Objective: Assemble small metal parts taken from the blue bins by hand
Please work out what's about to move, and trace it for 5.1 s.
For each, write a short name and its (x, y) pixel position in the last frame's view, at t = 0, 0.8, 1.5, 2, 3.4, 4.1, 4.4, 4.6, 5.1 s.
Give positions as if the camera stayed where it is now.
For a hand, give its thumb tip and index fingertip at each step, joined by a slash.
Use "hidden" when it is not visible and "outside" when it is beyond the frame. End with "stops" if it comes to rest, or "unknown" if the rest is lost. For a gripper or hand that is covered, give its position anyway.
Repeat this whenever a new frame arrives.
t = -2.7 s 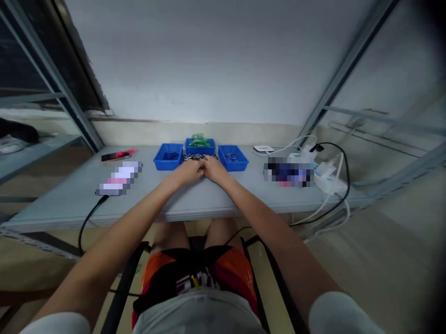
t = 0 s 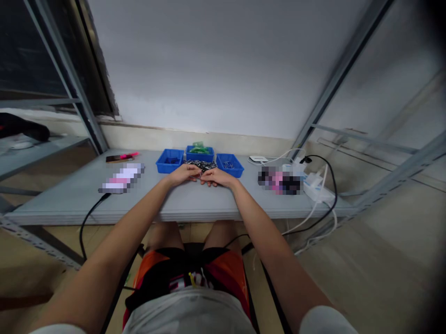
right hand: (201, 178)/(201, 181) (202, 176)/(204, 180) (202, 175)/(203, 178) (204, 172)/(205, 176) stops

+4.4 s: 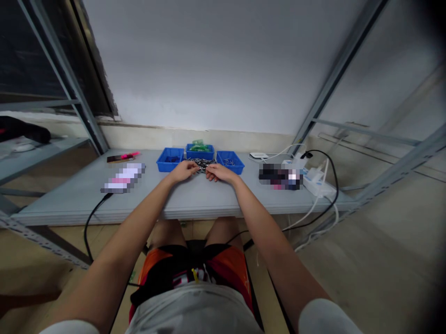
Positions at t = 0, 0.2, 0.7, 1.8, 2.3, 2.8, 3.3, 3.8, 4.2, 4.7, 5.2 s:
right hand: (206, 168)/(207, 174) (205, 169)/(206, 172) (206, 169)/(206, 173) (233, 154)/(232, 154) (209, 172)/(205, 172) (209, 171)/(203, 171) (211, 171)/(206, 171) (207, 170)/(202, 167) (202, 167)/(196, 164) (204, 168)/(203, 172) (200, 173)/(199, 175)

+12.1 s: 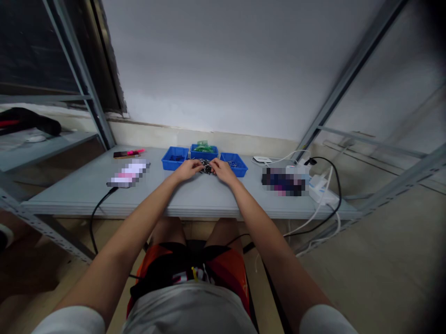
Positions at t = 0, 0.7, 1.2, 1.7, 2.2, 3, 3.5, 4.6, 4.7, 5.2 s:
right hand: (210, 163)/(210, 168) (210, 165)/(209, 169) (210, 165)/(211, 172) (209, 166)/(209, 171) (211, 165)/(208, 162) (228, 160)/(230, 156) (226, 163)/(225, 159) (211, 175)/(206, 174) stops

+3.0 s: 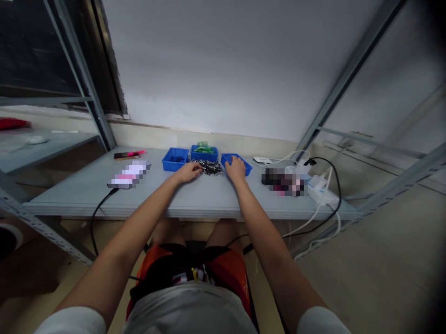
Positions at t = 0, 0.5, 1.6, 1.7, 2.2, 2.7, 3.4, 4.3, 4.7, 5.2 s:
right hand: (228, 161)/(230, 156) (226, 164)/(226, 160) (211, 176)/(206, 175) (211, 176)/(206, 174) (211, 175)/(207, 173) (211, 175)/(207, 175) (208, 173)/(205, 173) (206, 169)/(206, 171) (206, 168)/(206, 169) (208, 168)/(204, 166)

